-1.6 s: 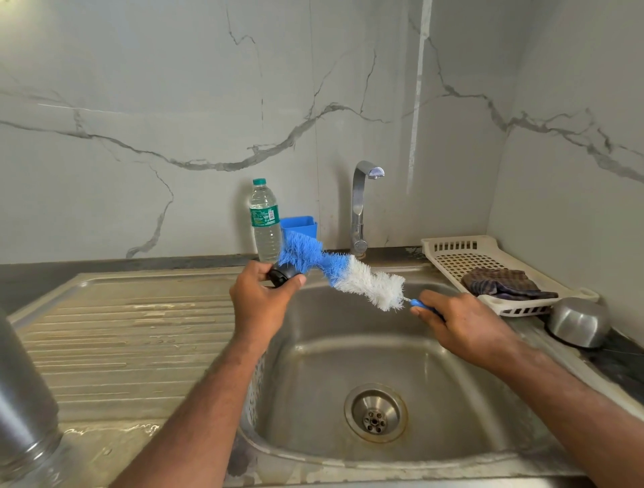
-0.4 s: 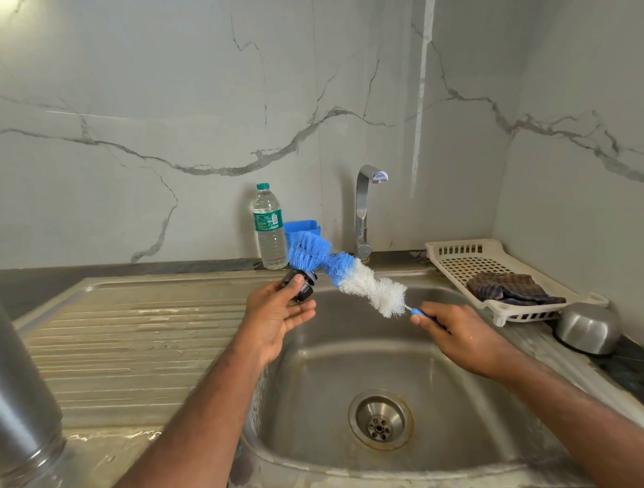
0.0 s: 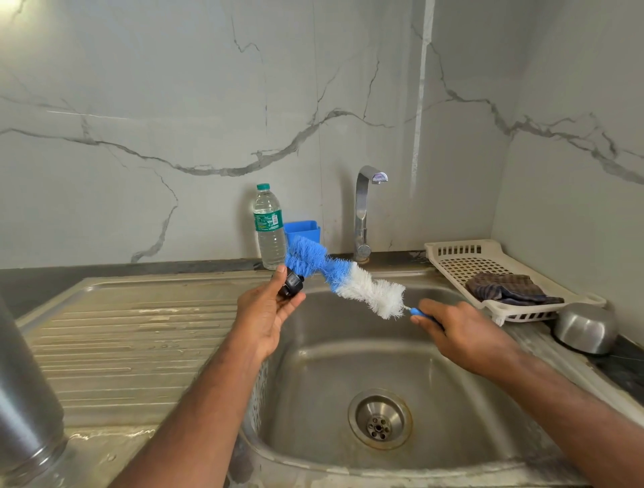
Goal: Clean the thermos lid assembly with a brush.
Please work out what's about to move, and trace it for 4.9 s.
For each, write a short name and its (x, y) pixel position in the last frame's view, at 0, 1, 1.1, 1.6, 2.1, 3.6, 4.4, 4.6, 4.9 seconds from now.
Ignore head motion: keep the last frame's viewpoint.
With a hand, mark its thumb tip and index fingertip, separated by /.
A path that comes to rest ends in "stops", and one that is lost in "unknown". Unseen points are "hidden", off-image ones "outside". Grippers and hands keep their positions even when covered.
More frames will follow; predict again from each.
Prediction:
black thermos stopper lid: (292, 283) (287, 280) (294, 282) (289, 281) (285, 277) (282, 271) (310, 292) (291, 284) (282, 277)
left hand: (286, 269)/(292, 281) (288, 269)/(290, 279) (294, 272)/(295, 281) (289, 274)/(289, 282) (273, 263)/(299, 275) (270, 258)/(297, 269) (312, 283)/(321, 294) (298, 285)/(298, 285) (288, 282)/(282, 271)
right hand: (416, 315)/(434, 328) (419, 310)/(437, 323) (414, 310)/(432, 322) (414, 310)/(431, 320) (416, 310)/(434, 319) (422, 312)/(441, 326) (417, 316)/(436, 332) (421, 314)/(444, 332) (416, 319)/(441, 339)

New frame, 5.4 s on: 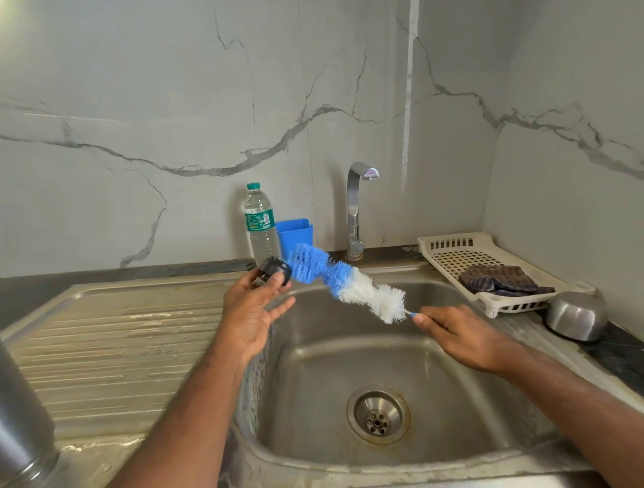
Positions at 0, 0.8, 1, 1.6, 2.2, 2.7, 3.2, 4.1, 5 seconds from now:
blue and white bottle brush: (358, 288) (357, 276) (363, 284) (362, 283) (361, 280) (360, 277) (361, 275) (368, 276) (365, 289)
black thermos stopper lid: (275, 273) (303, 282) (281, 279) (273, 275) (276, 275) (284, 274) (305, 283) (289, 273) (279, 286)
left hand: (285, 280)/(279, 269) (314, 300)/(297, 270) (296, 296)/(279, 268) (288, 289)/(273, 262) (289, 291)/(275, 264) (295, 289)/(280, 261) (314, 301)/(301, 269) (291, 281)/(288, 265) (301, 299)/(286, 277)
right hand: (414, 314)/(438, 335) (412, 309)/(439, 329) (419, 311)/(446, 332) (418, 310)/(443, 332) (418, 308)/(443, 330) (414, 308)/(440, 329) (416, 306)/(440, 328) (424, 306)/(449, 327) (425, 312)/(452, 329)

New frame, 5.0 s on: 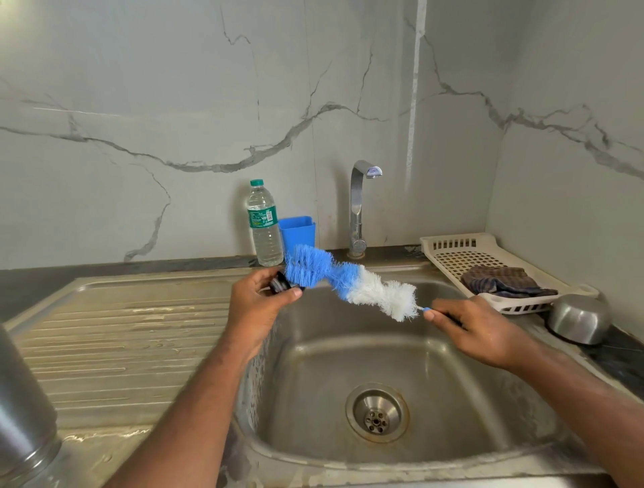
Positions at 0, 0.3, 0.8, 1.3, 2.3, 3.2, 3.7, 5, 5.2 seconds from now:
blue and white bottle brush: (366, 288) (364, 289) (362, 283) (363, 293) (356, 279) (365, 279) (370, 281) (361, 280) (367, 281)
black thermos stopper lid: (281, 283) (275, 282) (298, 283) (277, 286) (293, 285) (301, 275) (287, 276) stops
left hand: (302, 296)/(287, 274) (297, 293)/(284, 273) (310, 300)/(292, 273) (300, 300)/(283, 273) (285, 270)/(296, 279) (308, 290)/(295, 270) (299, 290)/(284, 268) (306, 294)/(293, 267) (300, 290)/(287, 266)
right hand: (426, 312)/(453, 329) (424, 312)/(451, 330) (418, 309)/(447, 327) (423, 314)/(452, 332) (412, 310)/(439, 326) (421, 309)/(448, 327) (423, 309)/(450, 326) (416, 308)/(435, 328) (422, 306)/(442, 328)

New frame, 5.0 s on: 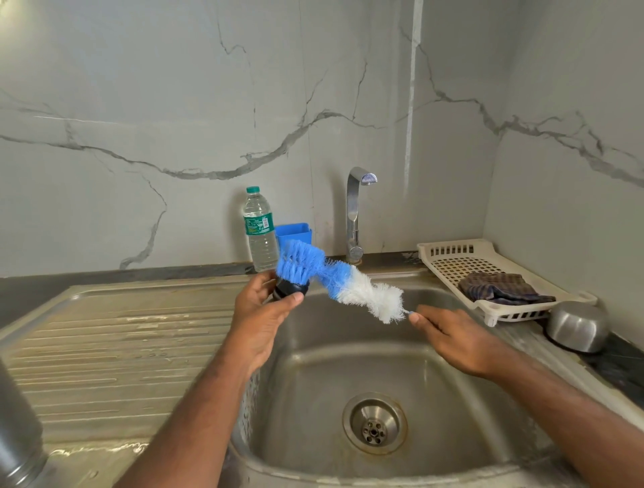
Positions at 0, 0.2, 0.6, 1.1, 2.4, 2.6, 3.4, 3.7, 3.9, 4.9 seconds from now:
black thermos stopper lid: (289, 289) (286, 286) (293, 289) (279, 283) (284, 282) (298, 290) (295, 286) (291, 287) (276, 274) (290, 279)
left hand: (301, 302)/(288, 274) (295, 298)/(282, 273) (301, 306)/(287, 275) (287, 290)/(280, 275) (278, 272)/(289, 281) (304, 290)/(295, 286) (298, 293)/(288, 277) (279, 278)/(295, 279) (260, 271)/(285, 275) (288, 293)/(287, 263)
right hand: (412, 315)/(432, 336) (419, 314)/(439, 336) (414, 313)/(434, 335) (418, 312)/(439, 333) (420, 309)/(442, 331) (413, 313)/(436, 332) (412, 313)/(435, 334) (407, 315)/(430, 334) (423, 311)/(446, 333) (416, 310)/(438, 336)

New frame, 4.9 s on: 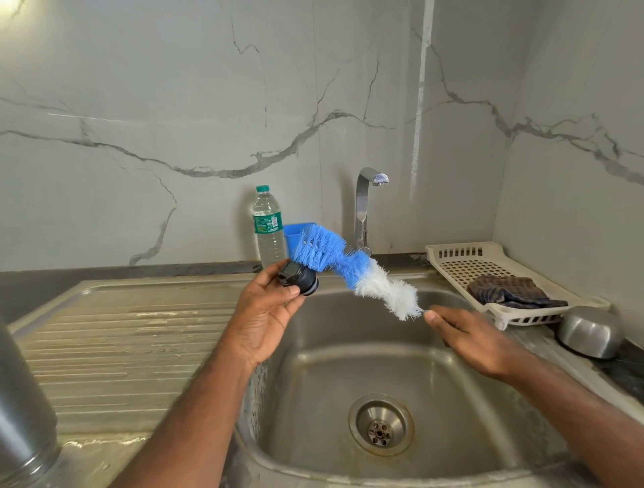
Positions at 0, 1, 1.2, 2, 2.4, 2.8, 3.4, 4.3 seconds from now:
blue and white bottle brush: (373, 280) (264, 325) (253, 335) (333, 308) (555, 243) (595, 253) (574, 226) (371, 293)
black thermos stopper lid: (299, 278) (146, 409) (100, 448) (87, 457) stops
steel thermos cup cap: (591, 332) (591, 332) (591, 332) (591, 332) (591, 332) (597, 330) (555, 292) (296, 283)
left hand: (298, 292)/(297, 262) (161, 426)/(131, 395) (112, 470)/(86, 429) (244, 373)/(208, 373) (504, 368)/(492, 349) (615, 357)/(594, 312) (593, 309)/(544, 281) (294, 270)/(304, 275)
right hand: (426, 312)/(447, 338) (340, 339)/(358, 360) (327, 350)/(343, 367) (405, 329)/(420, 348) (640, 304)/outside outside (640, 292)/(638, 315) (445, 312)/(461, 321)

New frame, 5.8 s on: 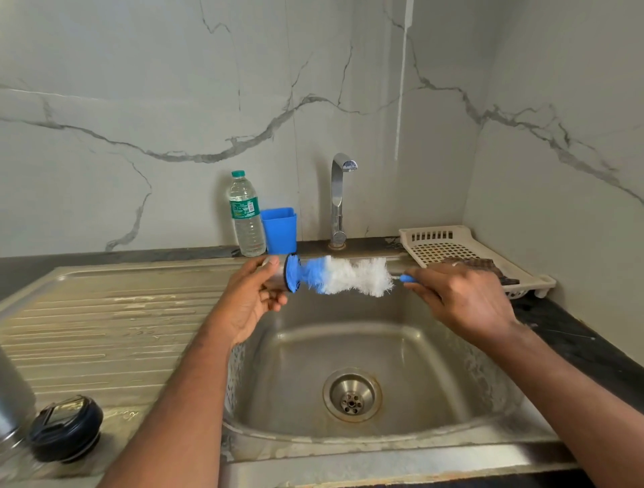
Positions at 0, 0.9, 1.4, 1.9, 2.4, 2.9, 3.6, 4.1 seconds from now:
blue and white bottle brush: (341, 275) (338, 277) (338, 279) (336, 281) (334, 271) (336, 277) (325, 271) (329, 274)
steel thermos cup cap: (282, 273) (282, 275) (281, 281) (277, 278) (276, 270) (279, 273) (268, 267) (270, 261)
left hand: (281, 262)/(286, 261) (276, 260)/(286, 269) (272, 259)/(288, 273) (267, 252)/(285, 278) (279, 266)/(275, 251) (282, 283)/(279, 253) (280, 289)/(269, 251) (277, 264)/(266, 246)
right hand: (410, 281)/(413, 279) (409, 273)/(410, 269) (407, 276)/(411, 275) (399, 287)/(416, 292) (402, 283)/(416, 288) (409, 279)/(429, 287) (400, 286)/(415, 290) (396, 293)/(418, 309)

